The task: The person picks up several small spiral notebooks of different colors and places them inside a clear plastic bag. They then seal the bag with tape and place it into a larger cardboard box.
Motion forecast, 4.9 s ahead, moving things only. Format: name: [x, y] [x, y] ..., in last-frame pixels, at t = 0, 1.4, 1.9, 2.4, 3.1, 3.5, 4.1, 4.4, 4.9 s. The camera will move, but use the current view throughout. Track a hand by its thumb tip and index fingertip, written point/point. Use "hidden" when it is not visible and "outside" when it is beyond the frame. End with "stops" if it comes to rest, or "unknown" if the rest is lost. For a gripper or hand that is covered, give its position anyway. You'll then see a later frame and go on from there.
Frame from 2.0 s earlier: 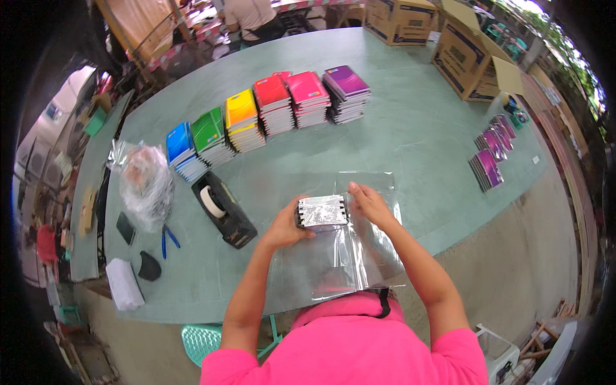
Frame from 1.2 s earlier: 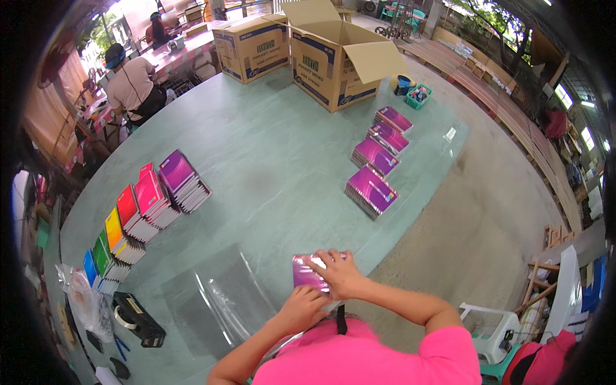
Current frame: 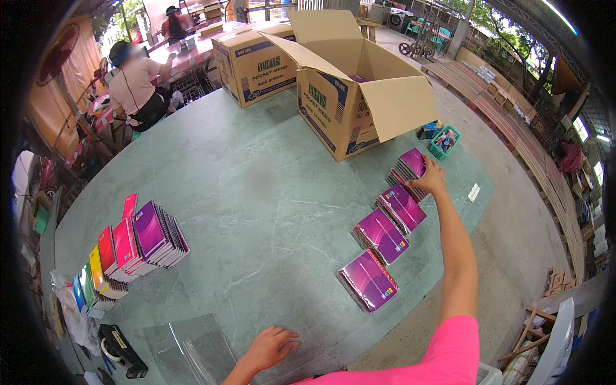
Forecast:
clear plastic wrapping sheet: [200, 354] [200, 354] [219, 360] [222, 362] [200, 328] [208, 340] [192, 349] [202, 351] [202, 351]
bundle of assorted spiral notebooks with blue cover: [78, 293] [78, 293] [78, 293] [78, 293] [78, 293] [78, 293] [82, 285] [117, 294] [152, 313]
left hand: [294, 347]/[295, 338] [283, 338]/[282, 328] [202, 355]/[196, 347] [179, 356]/[166, 346] [189, 365]/[177, 348] outside/[180, 375] [76, 291]/[76, 294] [99, 304]/[98, 294] [86, 299]/[84, 288]
right hand: [407, 186]/[424, 156] [394, 108]/[405, 110] [274, 306]/[277, 284] [223, 330]/[219, 309] [217, 374]/[205, 352] [231, 379]/[223, 364] [159, 334]/[150, 319] [107, 297]/[116, 288] [147, 307]/[150, 307]

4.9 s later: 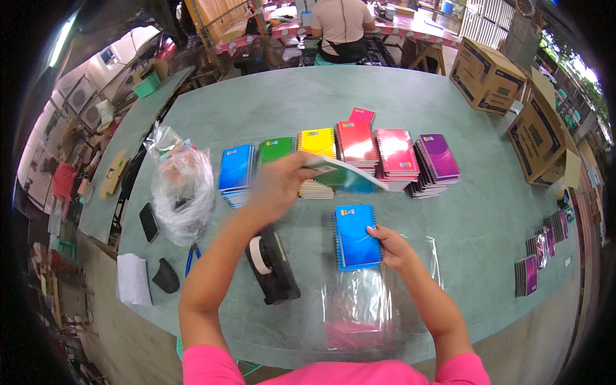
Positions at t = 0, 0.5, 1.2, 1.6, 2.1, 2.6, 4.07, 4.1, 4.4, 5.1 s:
bundle of assorted spiral notebooks with blue cover: [357, 236] [369, 237] [377, 242] [385, 242] [399, 249] [410, 256] [410, 277] [410, 276] [403, 267] [404, 266]
green spiral notebook: [342, 174] [375, 237] [383, 240] hidden hidden hidden hidden hidden hidden hidden
yellow spiral notebook: [318, 143] [309, 147] [310, 150] [392, 241] [414, 237] [427, 236] hidden hidden hidden hidden
red spiral notebook: [357, 141] [357, 141] [357, 141] [352, 139] [398, 254] [410, 259] hidden hidden hidden hidden
pink spiral notebook: [397, 150] [397, 150] [397, 150] [397, 150] [397, 150] [447, 187] hidden hidden hidden hidden
purple spiral notebook: [439, 156] [439, 156] [439, 156] [439, 156] [439, 156] [439, 156] [418, 279] [418, 278] [407, 268] hidden
red spiral notebook: hidden hidden hidden hidden [359, 141] [359, 141] [359, 141] [359, 141] [359, 145] [415, 271]
yellow spiral notebook: hidden hidden hidden [300, 152] [300, 152] [300, 152] [300, 152] [300, 152] [300, 152] [325, 157]
left hand: [301, 179]/[313, 164] [310, 170]/[308, 159] [311, 178]/[316, 171] [366, 158]/[361, 147] [389, 220]/[401, 220] [420, 184]/[428, 181] [393, 185]/[395, 169] [386, 167]/[384, 148] [359, 165]/[358, 154] [334, 175]/[333, 172]
right hand: [366, 227]/[355, 227] [378, 234]/[371, 229] [387, 231]/[376, 232] [393, 244]/[382, 235] [410, 242]/[393, 238] [431, 241]/[412, 238] [420, 270]/[407, 261] [420, 269]/[408, 260] [416, 258]/[401, 253] [421, 251]/[404, 248]

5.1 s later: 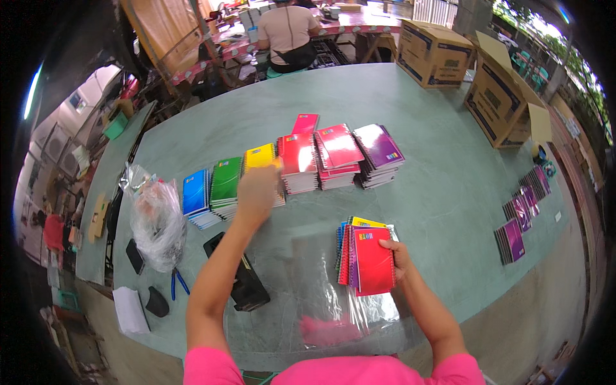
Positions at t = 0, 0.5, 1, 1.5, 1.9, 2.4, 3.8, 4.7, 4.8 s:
clear plastic wrapping sheet: [346, 294] [346, 294] [346, 294] [346, 294] [346, 294] [346, 294] [346, 294] [357, 299] [361, 300]
bundle of assorted spiral notebooks with blue cover: [368, 257] [383, 266] [382, 275] [364, 299] [350, 300] [357, 302] [351, 294] stops
red spiral notebook: [373, 260] [398, 292] [399, 303] hidden hidden hidden hidden hidden hidden
yellow spiral notebook: [266, 167] [381, 262] [381, 271] hidden hidden hidden hidden hidden hidden
purple spiral notebook: [378, 145] [375, 145] [423, 224] [363, 288] hidden hidden hidden hidden hidden
left hand: [276, 182]/[276, 180] [380, 176]/[380, 164] [386, 216]/[399, 210] [354, 321]/[349, 284] [354, 318]/[326, 281] [356, 319]/[340, 286] [353, 318]/[340, 304] [405, 330]/[399, 327] [403, 324]/[396, 322]
right hand: [380, 240]/[364, 240] [389, 259]/[375, 254] [407, 243]/[379, 256] [371, 266]/[370, 246] [353, 329]/[379, 260] [353, 327]/[367, 286] [356, 308]/[368, 300] [386, 276]/[388, 286] [402, 269]/[400, 279]

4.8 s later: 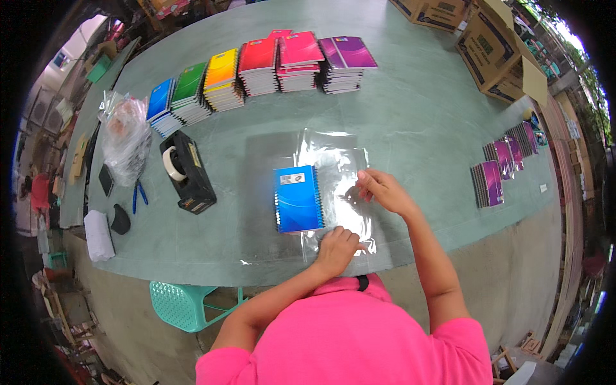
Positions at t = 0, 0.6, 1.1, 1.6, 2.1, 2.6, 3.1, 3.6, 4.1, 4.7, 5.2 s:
clear plastic wrapping sheet: [313, 207] [320, 205] [322, 211] [315, 204] [298, 203] [296, 196] [294, 202] [295, 204] [301, 204] [305, 202] [307, 200]
left hand: [360, 247]/[352, 243] [358, 246]/[352, 244] [345, 249]/[341, 247] [311, 192]/[305, 175] [296, 168]/[295, 162] [304, 130]/[309, 123] [261, 182]/[270, 175] [275, 211]/[269, 216] [296, 218]/[293, 211] [274, 212]/[268, 212] [192, 203]/[200, 211]
right hand: [359, 174]/[359, 190] [384, 223]/[382, 235] [376, 235]/[373, 244] [348, 208]/[354, 205] [303, 225]/[303, 210] [300, 227]/[296, 207] [301, 227]/[297, 197] [299, 229]/[292, 189] [284, 201]/[285, 184] [319, 219]/[307, 202] [309, 206]/[312, 197]

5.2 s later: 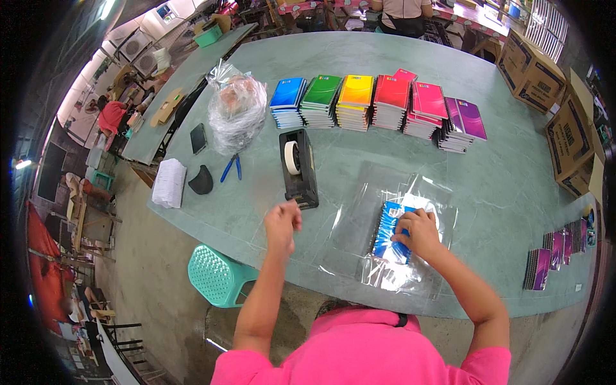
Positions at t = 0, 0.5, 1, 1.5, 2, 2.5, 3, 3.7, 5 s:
left hand: [289, 201]/[293, 211] [393, 235]/[382, 230] [386, 245]/[374, 209] [388, 251]/[388, 215] [374, 246]/[379, 237] [388, 229]/[389, 213] [375, 250]/[385, 236] [292, 185]/[293, 197] [389, 266]/[378, 268]
right hand: [394, 241]/[399, 234] [387, 248]/[397, 203] [402, 240]/[418, 220] [384, 250]/[411, 219] [399, 256]/[399, 237] [400, 238]/[409, 215] [402, 257]/[396, 237] [408, 252]/[399, 240] [399, 222]/[395, 195]

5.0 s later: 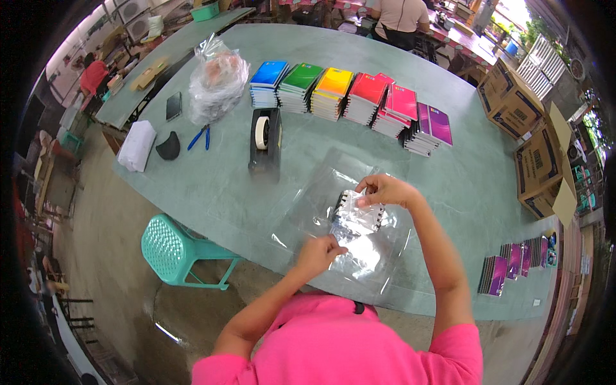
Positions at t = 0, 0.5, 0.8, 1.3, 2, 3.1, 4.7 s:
clear plastic wrapping sheet: [358, 214] [342, 216] [355, 214] [361, 219] [354, 219] [351, 212] [348, 211]
left hand: [344, 252]/[333, 253] [345, 242]/[346, 230] [355, 200]/[356, 199] [352, 234]/[377, 206] [336, 219]/[343, 215] [317, 220]/[330, 209] [333, 233]/[342, 221]
right hand: [359, 208]/[358, 183] [374, 231]/[379, 183] [366, 203]/[361, 203] [359, 242]/[376, 220] [360, 239]/[354, 221] [359, 237]/[353, 223] [353, 223]/[344, 203]

